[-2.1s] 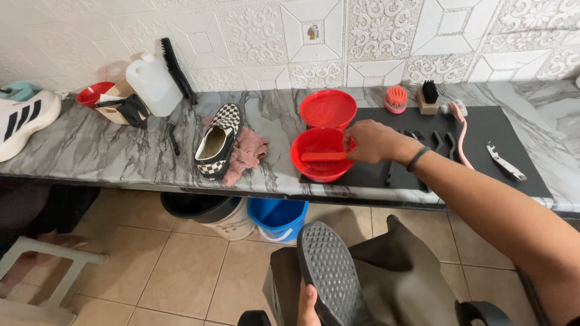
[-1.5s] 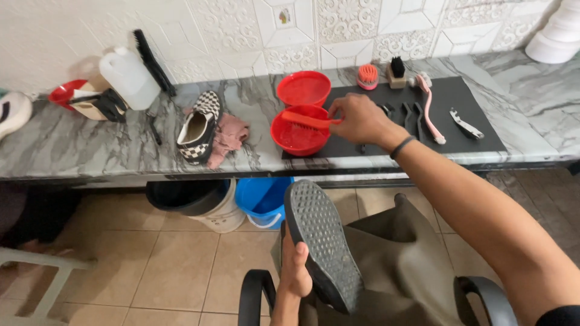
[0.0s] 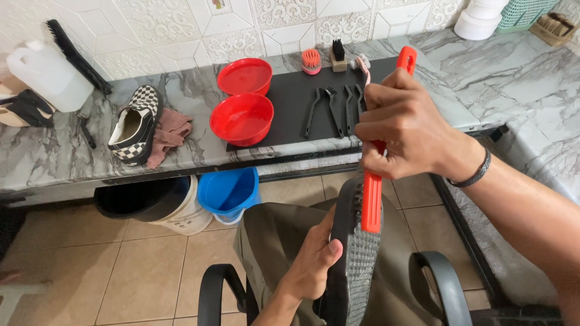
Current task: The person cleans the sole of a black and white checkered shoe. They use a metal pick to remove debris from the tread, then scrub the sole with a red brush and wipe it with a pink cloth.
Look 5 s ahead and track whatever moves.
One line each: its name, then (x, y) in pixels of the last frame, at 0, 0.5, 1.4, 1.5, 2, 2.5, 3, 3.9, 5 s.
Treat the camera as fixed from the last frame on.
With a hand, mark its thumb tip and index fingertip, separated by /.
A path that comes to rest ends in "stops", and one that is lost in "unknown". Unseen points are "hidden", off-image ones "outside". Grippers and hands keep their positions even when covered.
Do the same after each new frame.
red long-handled brush: (381, 145) (374, 147) (369, 138) (361, 178) (365, 145) (359, 190) (387, 139) (386, 171) (384, 189)
shoe with black waffle sole: (352, 258) (351, 251) (347, 251) (341, 253) (344, 253) (342, 252) (350, 256) (355, 255) (350, 260)
left hand: (338, 242)/(367, 202) (338, 228)/(365, 199) (327, 215)/(358, 196) (327, 213)/(357, 210) (326, 214)/(356, 218) (327, 223)/(351, 227) (333, 242)/(363, 216) (344, 248)/(366, 226) (333, 249)/(352, 237)
right hand: (367, 144)/(391, 145) (359, 146)/(385, 148) (349, 148)/(374, 150) (342, 174)/(366, 173) (341, 166)/(369, 164) (340, 182)/(366, 184) (373, 138)/(396, 147) (379, 156)/(397, 166) (385, 160)/(400, 183)

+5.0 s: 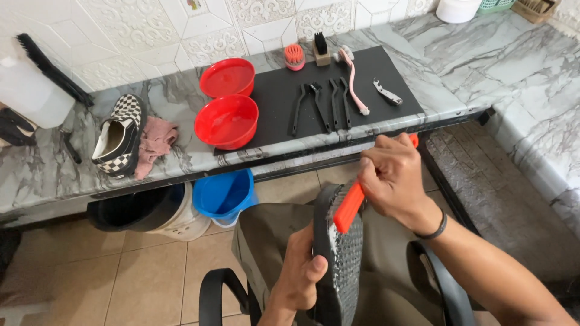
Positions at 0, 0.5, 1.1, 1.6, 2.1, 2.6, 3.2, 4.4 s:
red long-handled brush: (370, 183) (393, 147) (371, 158) (375, 161) (354, 187) (370, 155) (370, 157) (355, 129)
shoe with black waffle sole: (338, 258) (331, 261) (328, 254) (319, 259) (321, 257) (315, 257) (316, 251) (302, 257)
left hand: (319, 250)/(341, 233) (310, 254)/(337, 212) (309, 247)/(336, 220) (296, 243)/(322, 204) (300, 242)/(322, 212) (296, 244)/(317, 207) (287, 242)/(311, 219) (274, 250)/(297, 208)
right hand: (369, 153)/(386, 175) (384, 126)/(400, 153) (368, 138)/(383, 165) (366, 141)/(382, 170) (352, 154)/(368, 182) (359, 134)/(374, 163) (363, 138)/(378, 168) (354, 114)/(363, 135)

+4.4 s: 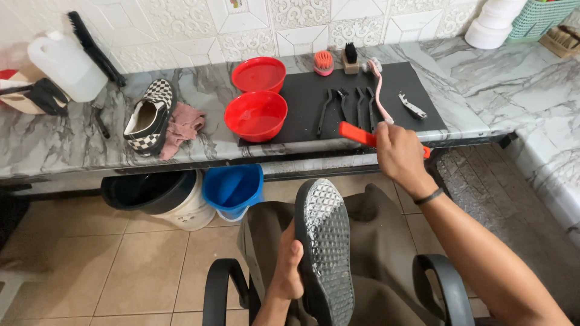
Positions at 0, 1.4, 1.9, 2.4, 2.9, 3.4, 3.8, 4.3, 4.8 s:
red long-handled brush: (381, 141) (313, 110) stops
shoe with black waffle sole: (324, 254) (281, 256) (257, 252) (251, 252) (259, 256) (300, 263) (303, 274) (302, 269) (310, 262)
pink cloth: (182, 126) (182, 126) (183, 122) (182, 75) (257, 101) (278, 191) (292, 202) (291, 194) (296, 197)
black and white checkered slip-on shoe: (150, 118) (150, 118) (150, 118) (172, 121) (177, 118) stops
left hand: (299, 242)/(321, 207) (247, 258)/(254, 264) (226, 274)/(221, 251) (227, 270)/(225, 245) (220, 254)/(236, 219) (269, 249)/(291, 220) (277, 254)/(298, 227) (274, 253)/(300, 231) (286, 247)/(303, 230)
right hand: (380, 127)/(387, 148) (178, 161)/(169, 142) (187, 128)/(189, 121) (174, 83)/(184, 82) (252, 110)/(263, 99) (293, 204)/(284, 191) (309, 224)/(296, 207) (310, 205)/(302, 196) (325, 208)/(305, 205)

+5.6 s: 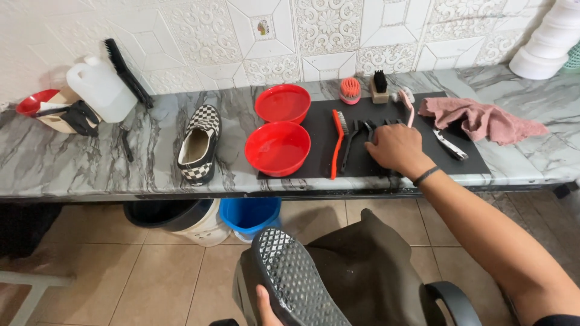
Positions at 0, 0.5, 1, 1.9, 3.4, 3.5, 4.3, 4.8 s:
red long-handled brush: (339, 142) (339, 142) (319, 90) (301, 137) (366, 186) (356, 201) (355, 203) (354, 226)
shoe with black waffle sole: (295, 285) (286, 267) (265, 260) (268, 268) (352, 289) (356, 294) (349, 290) (345, 283)
left hand: (259, 286)/(269, 275) (252, 259)/(293, 250) (236, 263)/(273, 243) (238, 267)/(273, 249) (314, 247)/(341, 244) (318, 247)/(347, 246) (316, 244)/(344, 242) (313, 243)/(343, 236)
right hand: (368, 143)/(380, 148) (331, 142)/(355, 156) (325, 92)/(328, 97) (306, 134)/(313, 129) (342, 187)/(372, 186) (337, 201)/(364, 199) (337, 202)/(361, 202) (334, 218)/(357, 217)

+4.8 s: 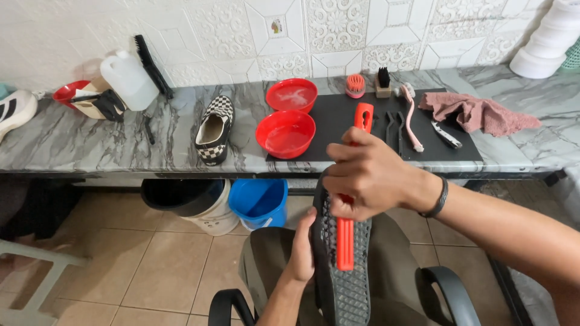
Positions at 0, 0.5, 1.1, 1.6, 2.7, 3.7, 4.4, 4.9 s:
red long-handled brush: (350, 190) (350, 139) (361, 142) (360, 172) (370, 187) (382, 161) (381, 191) (380, 177)
shoe with black waffle sole: (343, 251) (340, 254) (338, 253) (336, 256) (329, 254) (334, 261) (342, 255) (350, 255)
left hand: (315, 214)/(342, 210) (313, 216)/(339, 204) (307, 217)/(330, 204) (307, 216)/(331, 204) (300, 218)/(320, 206) (301, 222)/(316, 210) (314, 217)/(333, 206) (321, 197)/(336, 196)
right hand: (333, 184)/(353, 185) (334, 147)/(355, 150) (346, 153)/(364, 158) (344, 175)/(365, 178) (357, 175)/(378, 181) (365, 162)/(388, 170) (367, 174)/(392, 182) (357, 170)/(384, 180)

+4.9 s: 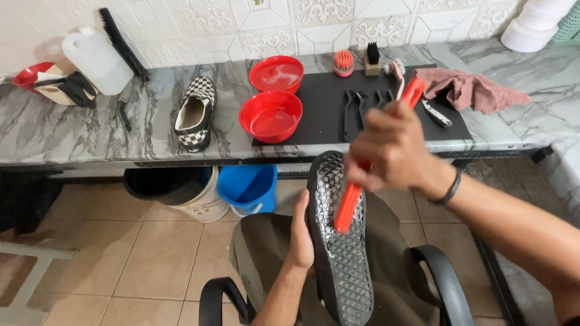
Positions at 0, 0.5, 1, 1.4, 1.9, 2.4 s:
red long-handled brush: (372, 158) (373, 135) (376, 144) (370, 173) (384, 149) (392, 136)
left hand: (310, 180)/(326, 178) (304, 180)/(315, 179) (302, 188)/(306, 183) (297, 196)/(313, 181) (298, 197)/(317, 182) (297, 199)/(321, 184)
right hand: (348, 151)/(375, 161) (342, 145)/(372, 152) (351, 150)/(378, 157) (350, 154)/(377, 167) (360, 143)/(386, 158) (371, 135)/(393, 152)

